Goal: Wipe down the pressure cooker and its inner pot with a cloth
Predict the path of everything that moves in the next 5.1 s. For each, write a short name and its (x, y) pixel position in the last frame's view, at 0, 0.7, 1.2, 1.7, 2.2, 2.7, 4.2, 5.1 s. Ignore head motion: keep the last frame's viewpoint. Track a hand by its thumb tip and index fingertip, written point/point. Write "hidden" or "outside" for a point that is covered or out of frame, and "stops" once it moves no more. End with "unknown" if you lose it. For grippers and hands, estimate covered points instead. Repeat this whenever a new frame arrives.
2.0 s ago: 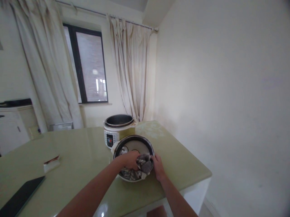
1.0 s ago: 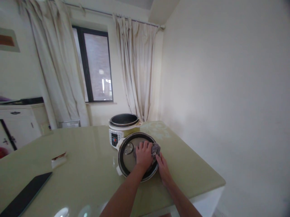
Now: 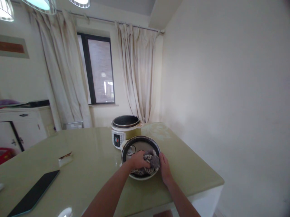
gray patterned cloth: (149, 163) (142, 150) (153, 152) (141, 155) (153, 151) (152, 164) (153, 157) (137, 145)
left hand: (149, 168)/(148, 159) (139, 152)/(136, 145) (152, 155)/(151, 148) (136, 155)/(139, 148) (149, 151)/(151, 143) (150, 166)/(153, 161) (151, 160)/(155, 152) (138, 140)/(137, 135)

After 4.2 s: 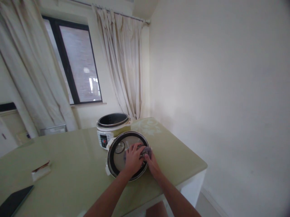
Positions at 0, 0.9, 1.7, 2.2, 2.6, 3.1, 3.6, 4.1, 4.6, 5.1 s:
gray patterned cloth: (144, 154) (127, 144) (137, 169) (146, 158) (138, 140) (133, 146) (140, 161) (135, 161) stops
left hand: (142, 156)/(146, 148) (127, 138)/(126, 134) (135, 175)/(138, 165) (147, 160)/(148, 154) (138, 137)/(136, 134) (132, 141)/(130, 137) (142, 162)/(138, 158) (136, 161)/(134, 155) (131, 165)/(140, 157) (135, 167)/(139, 157)

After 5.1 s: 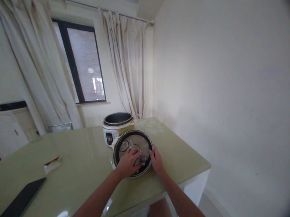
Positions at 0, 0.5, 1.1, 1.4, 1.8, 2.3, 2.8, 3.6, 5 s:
gray patterned cloth: (139, 160) (134, 156) (136, 157) (135, 155) (135, 157) (134, 157) (132, 155) (130, 158) (133, 154)
left hand: (139, 164)/(143, 154) (134, 153)/(136, 146) (135, 170)/(137, 152) (135, 157)/(136, 156) (138, 155)/(136, 157) (137, 159)/(140, 161) (137, 161)/(137, 160) (134, 168)/(137, 161) (138, 147)/(136, 147)

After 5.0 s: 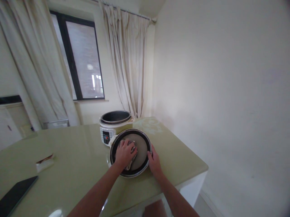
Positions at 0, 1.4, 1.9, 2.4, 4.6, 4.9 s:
gray patterned cloth: (130, 154) (132, 148) (142, 150) (137, 163) (130, 155) (127, 160)
left hand: (135, 146)/(134, 147) (136, 143)/(134, 143) (145, 142)/(144, 143) (143, 157)/(142, 155) (114, 158)/(114, 155) unknown
right hand: (148, 151)/(148, 142) (147, 152)/(147, 143) (148, 153)/(147, 143) (147, 152)/(146, 144) (128, 170)/(127, 148) (131, 176)/(128, 157)

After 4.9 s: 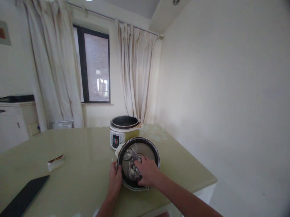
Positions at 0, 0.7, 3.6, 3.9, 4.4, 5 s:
round pressure cooker lid: (138, 164) (137, 162) (139, 157) stops
gray patterned cloth: (135, 166) (125, 147) (141, 148) (142, 166) (137, 145) (140, 164)
right hand: (139, 182)/(136, 162) (125, 156)/(124, 145) (140, 152)/(141, 145) (142, 173)/(141, 162) (135, 149)/(137, 142) (140, 170)/(140, 159)

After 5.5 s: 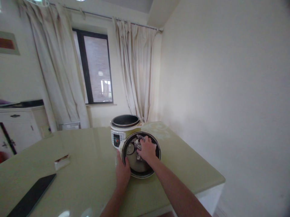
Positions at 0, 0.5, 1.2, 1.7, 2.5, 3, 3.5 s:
gray patterned cloth: (140, 146) (147, 164) (141, 146) (144, 163) (143, 143) (138, 147) (134, 151)
right hand: (138, 149)/(141, 143) (143, 165)/(143, 157) (138, 144)/(140, 139) (140, 165)/(142, 158) (138, 143)/(139, 139) unknown

